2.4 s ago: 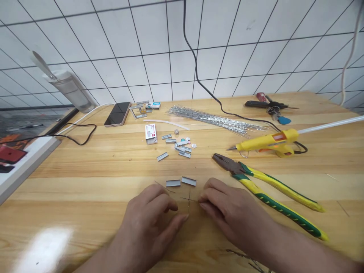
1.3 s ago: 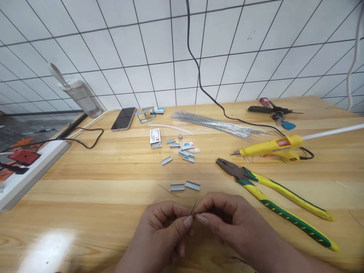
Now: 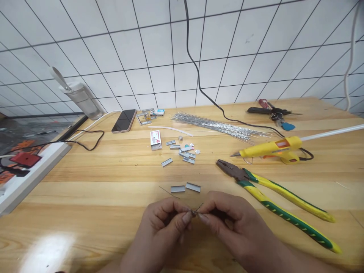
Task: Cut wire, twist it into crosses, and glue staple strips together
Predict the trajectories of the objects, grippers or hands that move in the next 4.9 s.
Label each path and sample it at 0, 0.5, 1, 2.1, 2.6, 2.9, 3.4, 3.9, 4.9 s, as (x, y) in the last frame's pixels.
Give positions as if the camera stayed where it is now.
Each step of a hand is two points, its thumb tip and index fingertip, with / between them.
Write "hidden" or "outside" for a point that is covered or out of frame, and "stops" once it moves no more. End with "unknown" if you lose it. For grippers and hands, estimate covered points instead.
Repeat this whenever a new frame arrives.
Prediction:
twisted wire cross: (195, 212) (196, 209) (194, 209) (195, 203) (194, 207) (195, 209) (194, 206) (194, 209) (193, 211)
left hand: (194, 213)/(190, 226) (196, 214)/(195, 216) (195, 214)/(194, 223) (196, 214)/(191, 215) (195, 212)/(194, 223) (193, 212)/(195, 223) (193, 210)/(190, 215) (193, 210)/(192, 220) (183, 211)/(185, 208)
right hand: (202, 215)/(202, 225) (198, 214)/(204, 220) (203, 214)/(201, 225) (200, 208)/(202, 217) (203, 212)/(200, 221) (199, 213)/(200, 223) (199, 211)/(200, 221) (199, 214)/(199, 223) (206, 213)/(203, 222)

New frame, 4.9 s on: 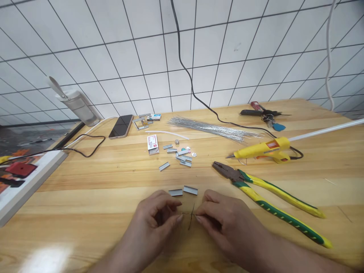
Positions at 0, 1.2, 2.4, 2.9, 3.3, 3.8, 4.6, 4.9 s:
left hand: (181, 215)/(183, 212) (182, 215)/(188, 221) (182, 224)/(187, 220) (175, 216)/(184, 221) (174, 222)/(181, 227) (179, 234)/(170, 254) (177, 217)/(183, 223) (176, 217)/(184, 222)
right hand: (204, 215)/(202, 226) (206, 213)/(204, 223) (205, 215)/(202, 226) (207, 217)/(197, 224) (205, 220)/(195, 222) (203, 225)/(198, 227) (204, 218)/(195, 222) (202, 218)/(196, 225)

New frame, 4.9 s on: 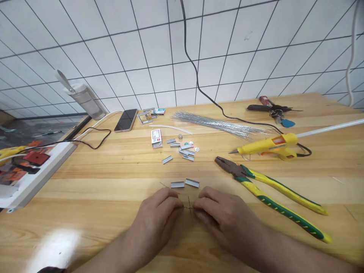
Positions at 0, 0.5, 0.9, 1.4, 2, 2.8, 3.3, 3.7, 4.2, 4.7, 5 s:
left hand: (177, 206)/(184, 211) (192, 212)/(190, 211) (198, 207)/(192, 214) (194, 204)/(188, 208) (196, 209)/(192, 214) (196, 210)/(191, 220) (198, 214)/(191, 221) (195, 211)/(187, 213) (197, 215)/(187, 220) (196, 212)/(188, 216) (196, 212)/(188, 216)
right hand: (201, 208)/(196, 215) (205, 208)/(199, 216) (202, 211)/(193, 207) (196, 208)/(200, 214) (196, 209)/(202, 218) (200, 209)/(204, 221) (200, 214)/(213, 233) (197, 211)/(201, 226) (209, 215)/(205, 227) (202, 210)/(196, 219) (199, 213)/(198, 217)

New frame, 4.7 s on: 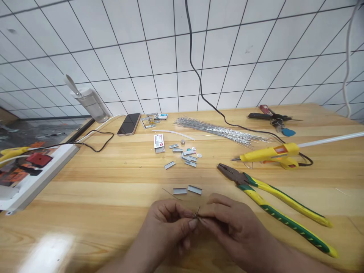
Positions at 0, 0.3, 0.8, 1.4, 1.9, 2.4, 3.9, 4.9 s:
twisted wire cross: (197, 215) (197, 217) (195, 221) (197, 224) (198, 228) (195, 221) (195, 222) (195, 224)
left hand: (200, 220)/(191, 224) (200, 220)/(191, 224) (203, 229)/(196, 225) (185, 219)/(191, 229) (187, 225)/(192, 231) (186, 216)/(191, 227) (186, 218)/(191, 226) (159, 190)/(167, 189)
right hand: (206, 218)/(200, 228) (202, 221)/(202, 225) (200, 221)/(203, 225) (202, 226)/(202, 229) (206, 228)/(204, 232) (207, 223)/(200, 221) (208, 216)/(209, 227) (211, 210)/(209, 217)

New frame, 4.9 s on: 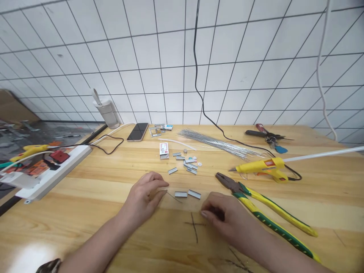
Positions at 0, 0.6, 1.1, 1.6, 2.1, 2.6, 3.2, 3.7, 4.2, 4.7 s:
silver staple strip: (195, 194) (195, 194) (195, 194) (195, 194) (194, 194) (197, 190) (189, 189) stops
short thin wire piece: (173, 196) (175, 206) hidden hidden hidden hidden (182, 172) hidden hidden hidden
left hand: (164, 190)/(170, 190) (161, 200)/(164, 211) (136, 203)/(139, 212) (172, 176)/(171, 182) (180, 195)/(180, 194) (181, 199)/(184, 190) (187, 192)/(189, 190) (189, 193)/(189, 196) (188, 189)/(186, 192) (187, 191)/(187, 196)
right hand: (208, 213)/(207, 219) (213, 195)/(210, 203) (217, 191)/(213, 196) (222, 184)/(216, 188) (209, 203)/(203, 200) (202, 192)/(199, 194) (194, 192)/(190, 191) (192, 192)/(189, 194) (192, 191)/(189, 193) (196, 193)/(192, 195)

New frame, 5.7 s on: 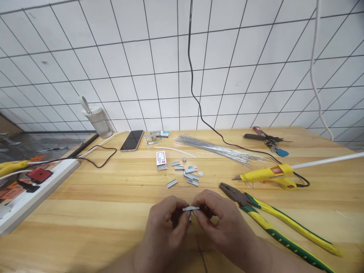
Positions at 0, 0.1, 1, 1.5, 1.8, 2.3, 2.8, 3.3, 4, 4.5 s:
silver staple strip: (191, 209) (191, 208) (195, 205) (192, 201) stops
short silver staple strip: hidden hidden (182, 200) (189, 205) stops
small silver staple strip: (193, 183) (193, 183) (193, 183) (193, 183) (193, 183) (193, 183) (193, 183) (194, 183) (205, 208) (198, 210)
left hand: (184, 211)/(189, 218) (184, 211)/(189, 217) (183, 201)/(184, 206) (185, 207)/(189, 208) (184, 204)/(188, 210) (185, 208)/(187, 213) (180, 201)/(184, 209) (181, 205)/(183, 213) (184, 222)/(186, 220) (184, 223)/(185, 225)
right hand: (200, 209)/(196, 216) (200, 210)/(195, 216) (197, 203)/(194, 210) (199, 198)/(198, 204) (199, 197)/(198, 204) (200, 199)/(198, 204) (201, 191)/(197, 195) (204, 187)/(202, 189) (214, 207)/(213, 215) (210, 218)/(205, 221)

